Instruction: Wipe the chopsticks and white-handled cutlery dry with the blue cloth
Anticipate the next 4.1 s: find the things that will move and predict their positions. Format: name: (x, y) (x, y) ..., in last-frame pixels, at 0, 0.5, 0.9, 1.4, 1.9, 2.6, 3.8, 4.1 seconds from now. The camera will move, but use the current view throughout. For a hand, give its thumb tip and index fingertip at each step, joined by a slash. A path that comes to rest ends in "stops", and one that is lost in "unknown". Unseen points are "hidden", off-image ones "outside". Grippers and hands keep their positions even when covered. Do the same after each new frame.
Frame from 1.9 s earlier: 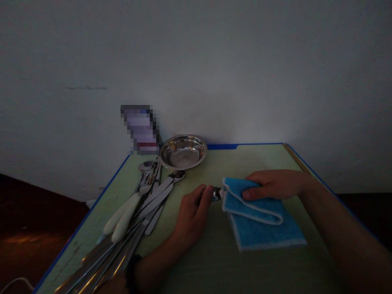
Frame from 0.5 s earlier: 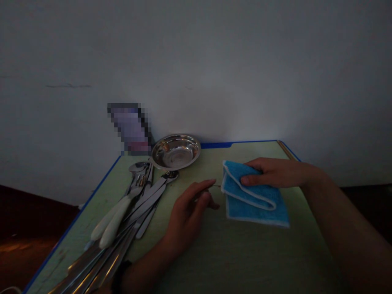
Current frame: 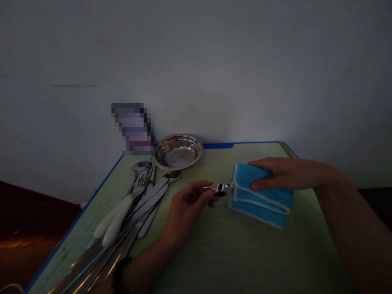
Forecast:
blue cloth: (260, 195) (251, 219) (255, 216) (265, 204) (250, 216) (260, 209) (253, 227) (265, 219)
white-handled fork: (227, 188) (222, 192) (218, 196) (228, 194) (210, 187) (214, 189) (199, 196) (215, 195)
left hand: (213, 192)/(213, 186) (220, 203)/(221, 199) (219, 198)/(221, 196) (213, 194)/(213, 189) (211, 189)/(210, 186) (196, 186)/(198, 209) (205, 191)/(205, 202) (208, 192)/(212, 202)
right hand: (256, 189)/(250, 186) (238, 213)/(248, 212) (244, 205)/(254, 210) (257, 192)/(256, 200) (234, 205)/(246, 209) (245, 195)/(248, 202) (229, 212)/(244, 218) (244, 207)/(248, 211)

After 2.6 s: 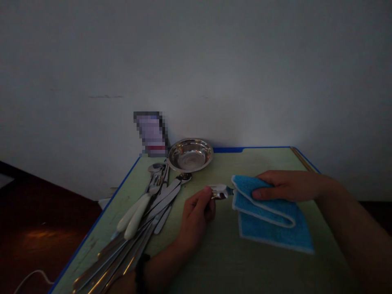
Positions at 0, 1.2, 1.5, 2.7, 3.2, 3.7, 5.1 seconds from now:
blue cloth: (271, 214) (264, 232) (276, 224) (227, 213) stops
white-handled fork: (225, 192) (211, 197) (227, 198) hidden (233, 177) (296, 155) (289, 157)
left hand: (209, 188)/(211, 210) (217, 193)/(217, 204) (220, 194)/(224, 204) unknown
right hand: (257, 199)/(259, 206) (241, 214)/(256, 221) (256, 210)/(259, 215) (245, 169)/(236, 175) (241, 190)/(228, 177) (298, 162)/(294, 168) (293, 165)/(293, 161)

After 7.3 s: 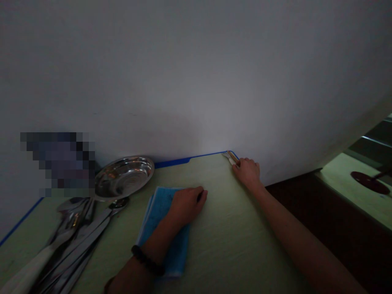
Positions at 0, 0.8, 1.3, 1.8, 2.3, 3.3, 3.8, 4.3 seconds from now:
blue cloth: (165, 230) (165, 230) (165, 230) (165, 230) (165, 230) (165, 230) (181, 232) (177, 190)
white-handled fork: (42, 261) (42, 261) (42, 261) (42, 261) (42, 261) (36, 261) (122, 211) (147, 227)
left hand: (207, 193)/(201, 201) (206, 192)/(201, 201) (191, 189)/(190, 193) (96, 226)/(87, 232) (71, 248)/(72, 236) (53, 243)/(55, 249) (129, 212)/(134, 216) (148, 218)/(157, 212)
right hand: (235, 165)/(238, 166) (236, 164)/(240, 165) (208, 181)/(206, 177) (164, 196)/(163, 195) (165, 200)/(164, 197) (166, 200)/(165, 198) (178, 198)/(187, 190) (191, 176)/(188, 181)

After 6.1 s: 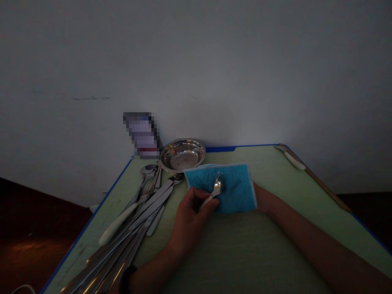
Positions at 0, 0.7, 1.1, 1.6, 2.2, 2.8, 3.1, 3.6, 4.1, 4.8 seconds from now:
blue cloth: hidden (217, 172) (216, 171) (222, 177) (225, 179) (235, 184) (234, 184) (234, 181) (230, 177) (224, 175)
white-handled fork: (211, 196) (217, 193) (207, 181) (213, 187) (208, 184) (209, 183) (208, 183) (209, 182) (215, 188) (218, 192)
left hand: (216, 200)/(207, 201) (220, 201)/(220, 209) (212, 194)/(213, 202) (219, 202)/(220, 207) (214, 197)/(216, 203) (214, 197)/(215, 202) (213, 196)/(214, 201) (213, 196)/(215, 202) (218, 201)/(216, 215) (220, 204)/(222, 209)

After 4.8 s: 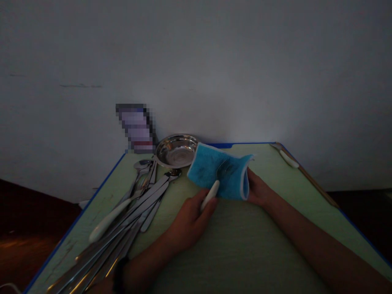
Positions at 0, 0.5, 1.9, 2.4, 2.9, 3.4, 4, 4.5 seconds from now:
white-handled fork: (214, 188) (214, 195) (208, 189) (206, 192) (210, 197) (217, 192) stops
left hand: (216, 200)/(218, 205) (218, 202)/(218, 212) (210, 192)/(213, 185) (211, 195)/(216, 190) (217, 204)/(219, 203) (213, 212)/(223, 189) (212, 216)/(224, 190) (213, 217)/(224, 191)
right hand: (237, 165)/(224, 170) (224, 180)/(220, 173) (228, 168)/(226, 177) (224, 173)/(222, 169) (226, 171)/(223, 169) (230, 164)/(228, 164) stops

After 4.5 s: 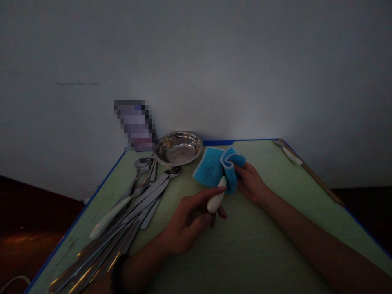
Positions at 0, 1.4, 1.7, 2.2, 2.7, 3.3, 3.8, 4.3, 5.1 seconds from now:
blue cloth: (219, 167) (219, 168) (220, 168) (220, 168) (219, 169) (219, 168) (221, 167) (217, 172) (221, 186)
white-handled fork: (218, 193) (218, 192) (218, 192) (219, 192) (220, 195) (221, 195) (217, 191) (209, 184) (204, 189)
left hand: (213, 215)/(225, 189) (211, 214)/(225, 189) (211, 213)/(224, 188) (211, 210)/(224, 187) (208, 209)/(225, 192) (214, 208)/(226, 196) (212, 202)/(218, 196) (197, 180)/(199, 182) (200, 183)/(202, 190)
right hand: (230, 163)/(227, 162) (230, 162)/(228, 161) (230, 162)/(228, 161) (231, 162)/(229, 161) (230, 163)/(227, 162) (229, 163)/(227, 162) (233, 158)/(229, 159) (228, 180)/(225, 170) (224, 184)/(224, 188)

